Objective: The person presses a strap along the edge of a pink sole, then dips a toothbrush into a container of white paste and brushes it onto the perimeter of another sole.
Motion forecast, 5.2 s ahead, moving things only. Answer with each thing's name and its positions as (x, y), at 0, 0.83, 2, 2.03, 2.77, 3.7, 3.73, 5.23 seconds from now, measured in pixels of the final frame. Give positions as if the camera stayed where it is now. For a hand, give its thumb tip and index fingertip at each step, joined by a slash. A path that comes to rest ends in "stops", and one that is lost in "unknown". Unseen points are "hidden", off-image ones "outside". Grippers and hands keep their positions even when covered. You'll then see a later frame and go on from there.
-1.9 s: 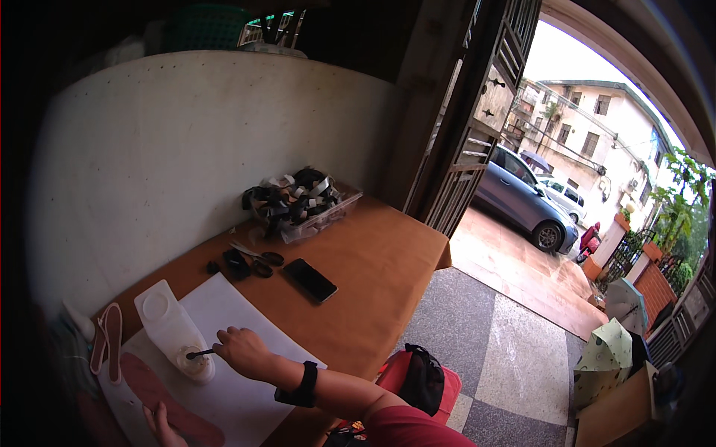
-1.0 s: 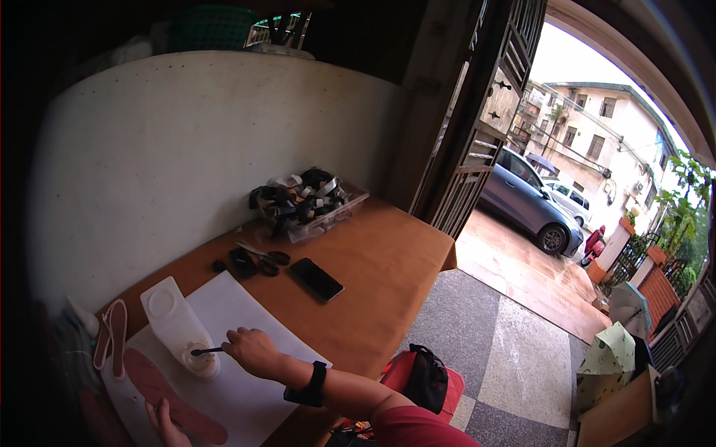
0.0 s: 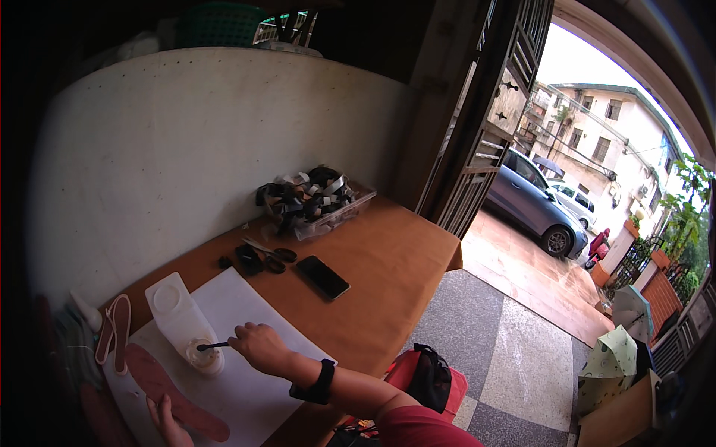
pink shoe insole: (171, 398) (172, 397) (171, 397) (171, 397) (172, 398) (176, 391) (174, 394) (190, 399)
blue toothbrush: (222, 344) (221, 345) (221, 346) (221, 346) (221, 345) (230, 338) (226, 341) (198, 333)
left hand: (162, 400)/(154, 384) (162, 399)/(155, 383) (161, 398)/(154, 382) (160, 398)/(153, 382) (161, 399)/(154, 384) (172, 395)/(165, 386) (174, 395)/(167, 386) (189, 397)/(186, 395)
right hand: (244, 347)/(235, 342) (243, 348)/(235, 342) (243, 348)/(236, 343) (243, 348)/(236, 343) (244, 349)/(235, 344) (254, 336)/(248, 333) (254, 338)/(247, 336) (223, 342)/(214, 333)

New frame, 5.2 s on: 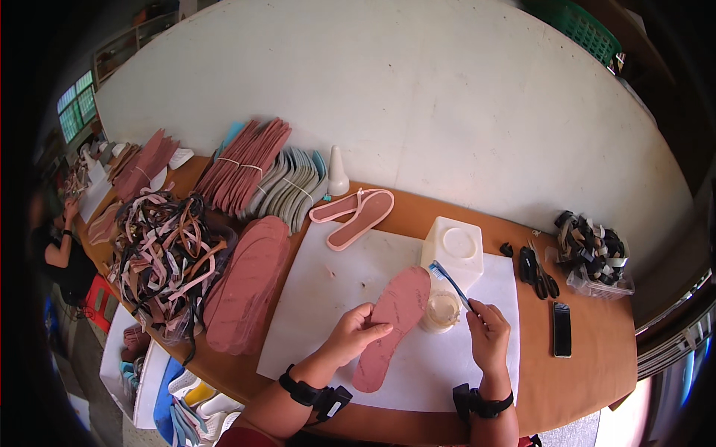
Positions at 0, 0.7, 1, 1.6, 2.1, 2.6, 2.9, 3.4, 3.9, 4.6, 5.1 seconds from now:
pink shoe insole: (389, 327) (387, 322) (386, 323) (382, 322) (378, 326) (376, 324) (376, 324) (374, 320) (377, 319) stops
blue toothbrush: (458, 291) (452, 294) (450, 296) (449, 297) (448, 300) (441, 306) (443, 304) (436, 316) (436, 311) (428, 322) (427, 321)
left hand: (392, 326)/(389, 321) (388, 320)/(388, 311) (387, 320)/(387, 312) (383, 316)/(384, 307) (379, 316)/(384, 308) (377, 314)/(381, 305) (378, 314)/(382, 306) (375, 311)/(377, 304) (376, 309)/(378, 302) stops
right hand: (472, 316)/(473, 303) (465, 319)/(466, 308) (466, 320)/(466, 308) (465, 321)/(465, 309) (464, 322)/(464, 310) (462, 326)/(462, 314) (462, 326)/(461, 313) (458, 330)/(458, 318) (456, 331)/(456, 319) (455, 335)/(453, 323) (451, 337)/(449, 325)

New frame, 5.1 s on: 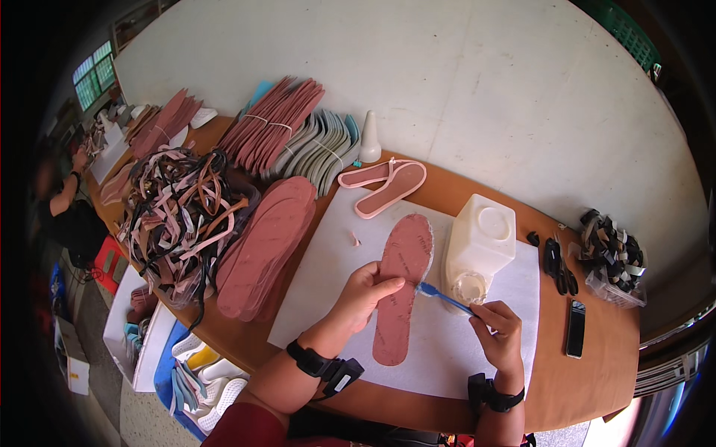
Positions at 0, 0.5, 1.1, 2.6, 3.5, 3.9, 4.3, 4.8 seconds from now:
pink shoe insole: (401, 289) (399, 288) (398, 286) (384, 273) (377, 267) (379, 269) (366, 259) (366, 260)
blue toothbrush: (451, 302) (446, 306) (445, 307) hidden (439, 314) (438, 316) (442, 322) (438, 325)
left hand: (401, 280)/(401, 273) (399, 278)/(400, 270) (399, 276)/(399, 270) (384, 260)/(383, 254) (373, 255)/(372, 250) (374, 256)/(375, 250) (359, 246)/(358, 244) (362, 248)/(358, 244)

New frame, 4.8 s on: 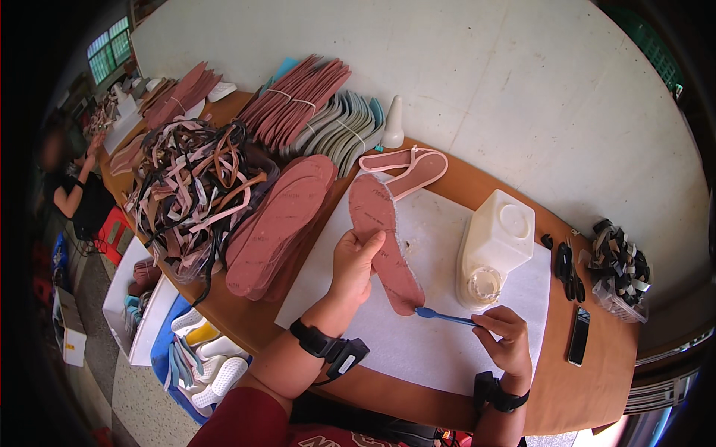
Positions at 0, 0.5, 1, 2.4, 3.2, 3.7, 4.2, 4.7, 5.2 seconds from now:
blue toothbrush: (451, 318) (454, 313) (453, 316) (450, 307) (456, 308) (450, 302) (450, 304) (467, 301) (466, 301)
left hand: (382, 233)/(378, 229) (395, 242)/(393, 237) (384, 235)/(382, 231) (387, 239)/(379, 230) (382, 236)/(374, 227) (397, 248)/(390, 237) (392, 244)/(386, 235) (379, 234)/(372, 225) (381, 235)/(372, 225)
right hand: (478, 330)/(477, 318) (480, 327)/(480, 315) (480, 328)/(480, 317) (475, 324)/(475, 312) (482, 324)/(482, 312) (474, 319)/(475, 308) (474, 320)/(474, 309) (490, 319)/(491, 307) (487, 320)/(489, 308)

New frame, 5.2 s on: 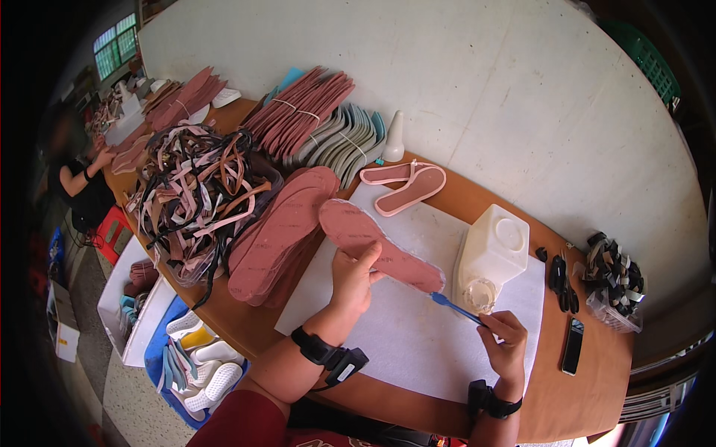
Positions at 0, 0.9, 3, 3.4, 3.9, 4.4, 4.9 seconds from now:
pink shoe insole: (379, 249) (388, 257) (466, 298) (449, 282) (407, 272) (426, 293) (425, 296)
blue toothbrush: (461, 311) (449, 313) (566, 312) (550, 316) (476, 289) (500, 310) (509, 316)
left hand: (379, 245)/(371, 236) (391, 255)/(384, 245) (354, 238)/(371, 233) (437, 312)/(437, 298) (411, 278)/(413, 276) (428, 304)/(427, 299) (428, 305)/(426, 299)
right hand: (482, 329)/(484, 317) (472, 330)/(473, 318) (524, 315)/(543, 311) (508, 314)/(525, 318) (484, 318)/(500, 307) (512, 327)/(516, 327) (523, 333)/(527, 333)

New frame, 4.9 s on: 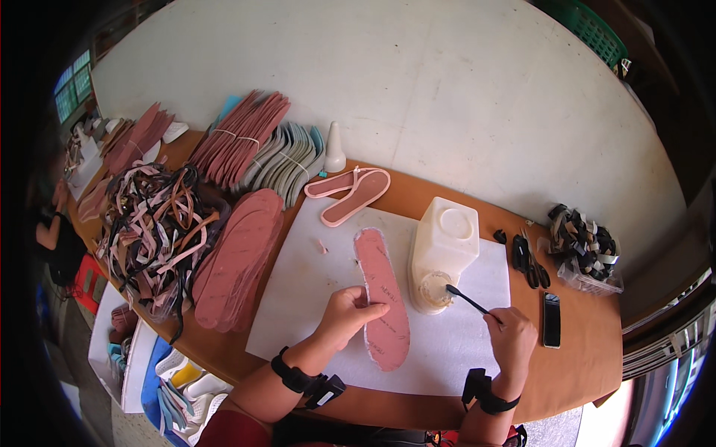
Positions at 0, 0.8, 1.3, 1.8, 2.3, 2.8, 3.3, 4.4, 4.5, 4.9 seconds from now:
blue toothbrush: (473, 304) (481, 305) (475, 305) (472, 291) (441, 284) (434, 287) (428, 294) (429, 291) (426, 295) (432, 289)
right hand: (491, 318)/(495, 317) (499, 320)/(505, 317) (496, 320)/(500, 319) (490, 315)/(492, 306) (458, 308)/(459, 297) (455, 310)/(456, 300) stops

